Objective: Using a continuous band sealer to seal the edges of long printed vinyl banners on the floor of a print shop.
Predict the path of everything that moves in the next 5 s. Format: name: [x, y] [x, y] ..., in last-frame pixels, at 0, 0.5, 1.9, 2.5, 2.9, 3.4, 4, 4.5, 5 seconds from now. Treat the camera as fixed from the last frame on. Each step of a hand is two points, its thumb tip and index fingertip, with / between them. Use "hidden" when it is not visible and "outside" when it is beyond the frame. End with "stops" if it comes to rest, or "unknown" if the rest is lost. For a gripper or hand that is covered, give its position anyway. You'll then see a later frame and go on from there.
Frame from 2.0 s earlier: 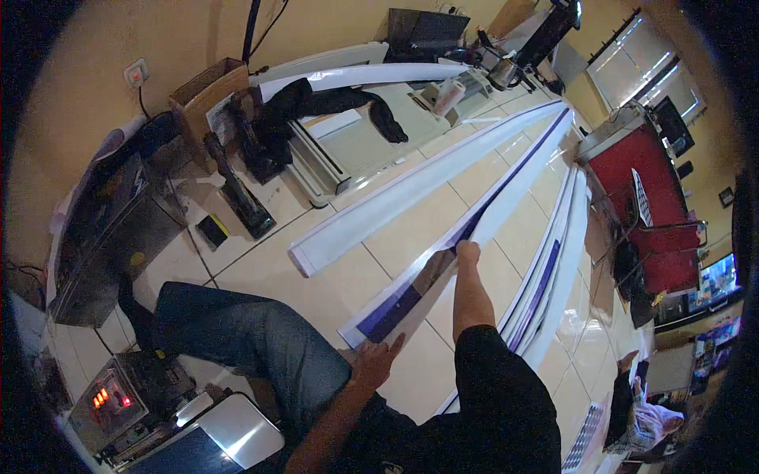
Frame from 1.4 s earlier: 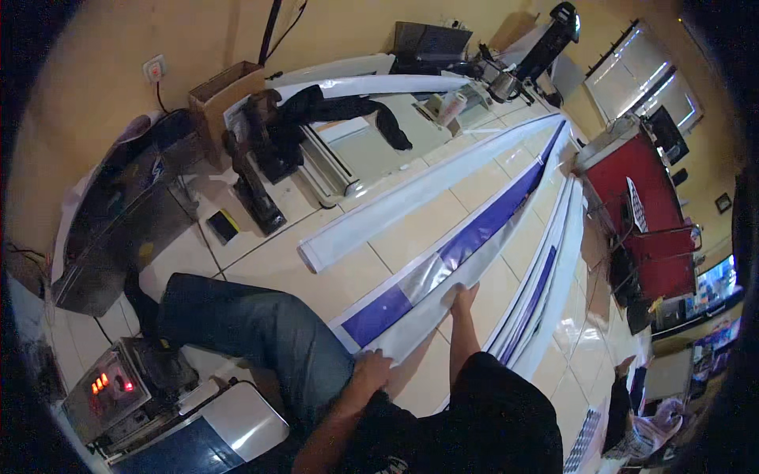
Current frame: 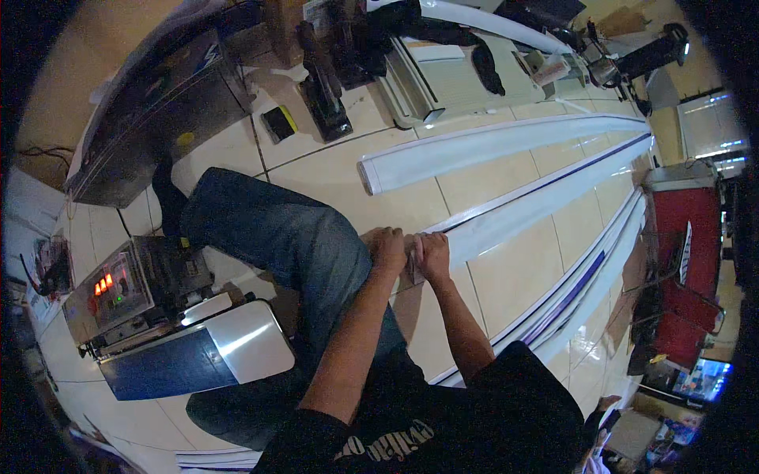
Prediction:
long white and purple vinyl banner: [516, 211] [524, 212] [511, 211] [516, 219] [509, 211] [497, 202] [516, 213] [415, 282] [353, 319]
left hand: [401, 241]/[399, 227] [403, 243]/[399, 242] [391, 229]/[388, 230] [385, 229]/[384, 229] [397, 228]/[395, 228] [389, 221]/[381, 215] [391, 231]/[387, 229] [295, 289]/[298, 295] [230, 325]/[232, 322]
right hand: [416, 239]/[418, 238] [404, 257]/[412, 231] [390, 259]/[397, 233] [394, 295]/[401, 269] [391, 270]/[397, 245] [389, 280]/[404, 254] [429, 268]/[422, 244] [364, 331]/[334, 315] [289, 309]/[272, 291]

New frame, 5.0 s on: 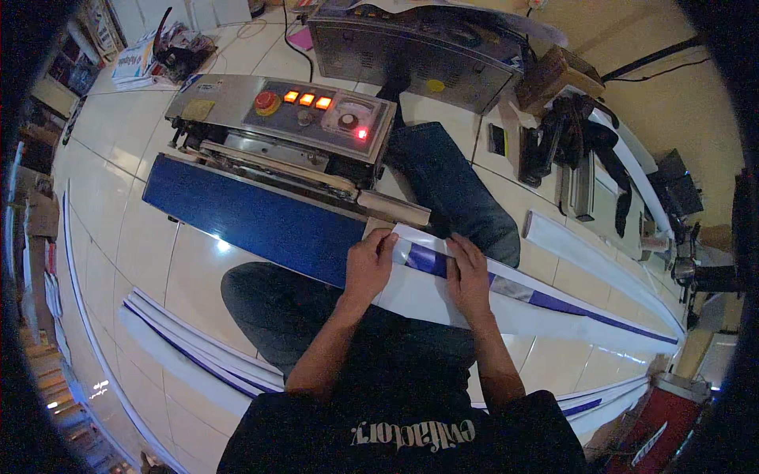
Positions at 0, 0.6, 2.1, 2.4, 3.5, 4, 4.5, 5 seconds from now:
long white and purple vinyl banner: [504, 301] [499, 304] [493, 290] [493, 288] [492, 283] [494, 275] [472, 259] [445, 240]
left hand: [393, 237]/[389, 237] [395, 246]/[399, 232] [394, 216]/[389, 213] [388, 215]/[383, 212] [388, 209]/[382, 203] [369, 211]/[365, 210] [342, 197]/[336, 195] [337, 184]/[323, 176]
right hand: [447, 264]/[450, 241] [405, 256]/[412, 232] [491, 270]/[491, 263] [504, 270]/[504, 265] [511, 263]/[513, 267] [507, 251]/[511, 257] [484, 230]/[486, 235] [478, 217]/[484, 221]

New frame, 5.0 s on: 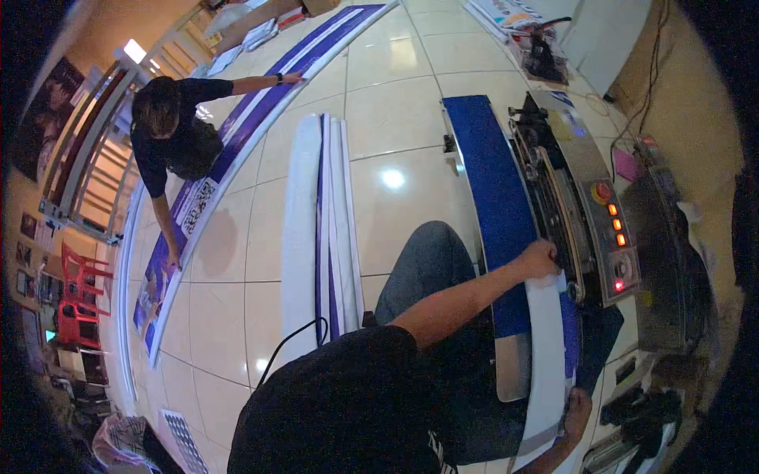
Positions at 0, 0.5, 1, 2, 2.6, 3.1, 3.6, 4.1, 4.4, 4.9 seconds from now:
long white and purple vinyl banner: [548, 379] [550, 391] [546, 388] [538, 399] [539, 393] [538, 389] [538, 386] [538, 386] [537, 385] [541, 381]
left hand: [554, 272]/[550, 256] [547, 272]/[549, 263] [554, 362]/[568, 339] [553, 370]/[568, 339] [550, 377]/[568, 348] [550, 379]/[568, 348] [550, 379]/[568, 347] [550, 377]/[568, 347] [550, 376]/[569, 346] [552, 378]/[569, 353]
right hand: [573, 391]/[570, 397] [567, 371]/[564, 379] [567, 371]/[567, 370] [549, 443]/[550, 441] [549, 443]/[552, 441] [554, 430]/[553, 434] [551, 435]/[553, 436] [556, 432]/[550, 438] [551, 435]/[546, 439] [556, 432]/[553, 435]

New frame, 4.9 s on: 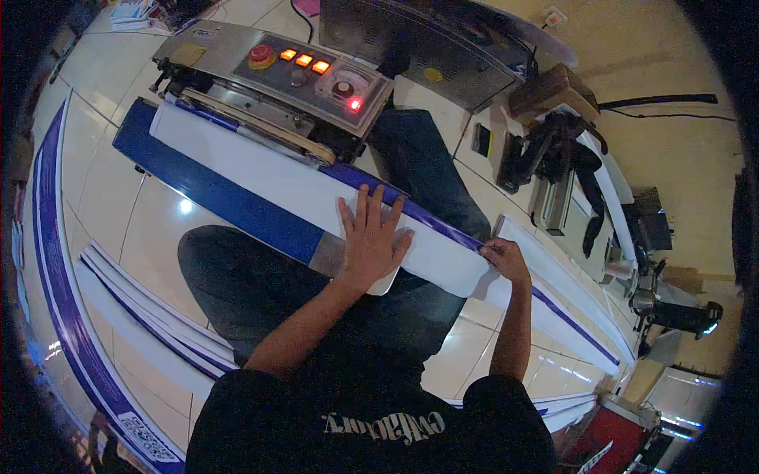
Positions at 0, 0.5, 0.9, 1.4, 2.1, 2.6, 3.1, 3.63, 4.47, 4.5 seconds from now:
long white and purple vinyl banner: [409, 237] [411, 236] [407, 236] [406, 239] [411, 241] [406, 239] [407, 238] [414, 243] [336, 209] [329, 208]
left hand: [409, 233]/[398, 199] [408, 230]/[395, 196] [405, 232]/[394, 198] [406, 232]/[396, 198] [406, 230]/[393, 199] [406, 228]/[392, 197] [403, 230]/[390, 196] [415, 244]/[411, 217] [445, 290]/[450, 254] [448, 289]/[453, 253]

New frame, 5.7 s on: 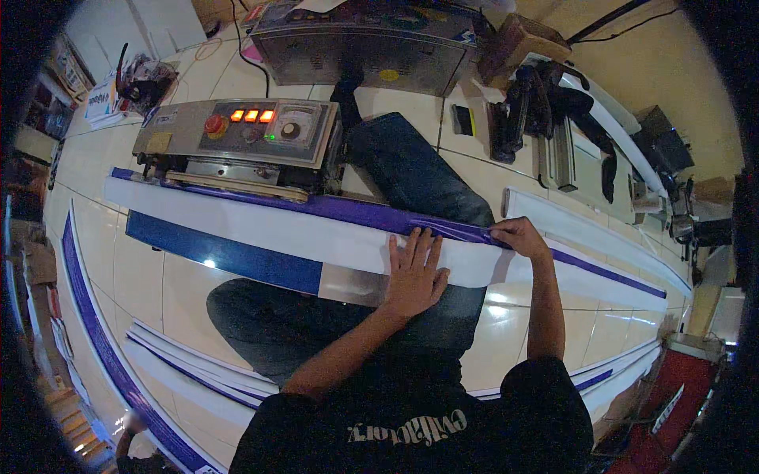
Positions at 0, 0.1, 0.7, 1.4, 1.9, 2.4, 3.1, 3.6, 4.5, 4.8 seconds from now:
long white and purple vinyl banner: [368, 237] [368, 237] [365, 237] [370, 238] [353, 236] [334, 235] [332, 233] [332, 232] [341, 235] [349, 234]
left hand: [447, 272]/[435, 238] [447, 273]/[436, 238] [448, 272]/[442, 239] [449, 271]/[442, 239] [428, 261]/[412, 225] [398, 239]/[377, 211] [400, 233]/[377, 209] [410, 243]/[390, 215] [463, 277]/[460, 244] [458, 272]/[454, 241]

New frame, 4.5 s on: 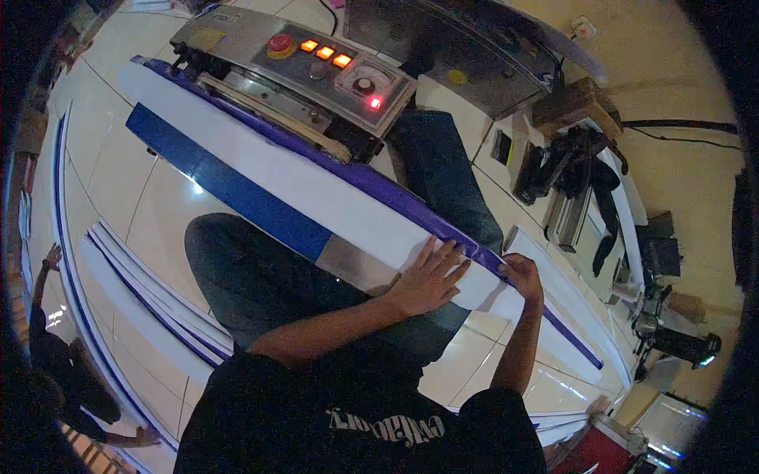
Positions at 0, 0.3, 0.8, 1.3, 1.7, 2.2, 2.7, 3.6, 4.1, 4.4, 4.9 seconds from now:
long white and purple vinyl banner: [350, 207] [357, 209] [365, 211] [361, 204] [361, 204] [358, 206] [352, 207] [345, 206] [345, 203] [349, 202] [355, 208]
left hand: [457, 292]/[466, 261] [454, 286]/[461, 256] [453, 286]/[460, 256] [453, 287]/[461, 255] [452, 285]/[459, 253] [453, 288]/[455, 253] [420, 240]/[409, 204] [412, 237]/[395, 193] [415, 237]/[398, 195] [422, 241]/[405, 200] [425, 258]/[423, 223]
right hand: [499, 266]/[501, 266] [500, 263]/[501, 259] [496, 263]/[497, 264] [491, 251]/[501, 262] [496, 261]/[498, 269] [493, 257]/[492, 261] [495, 264]/[495, 267] [500, 277]/[504, 269] [508, 266]/[502, 268] [501, 269]/[496, 267] [498, 274]/[498, 269]

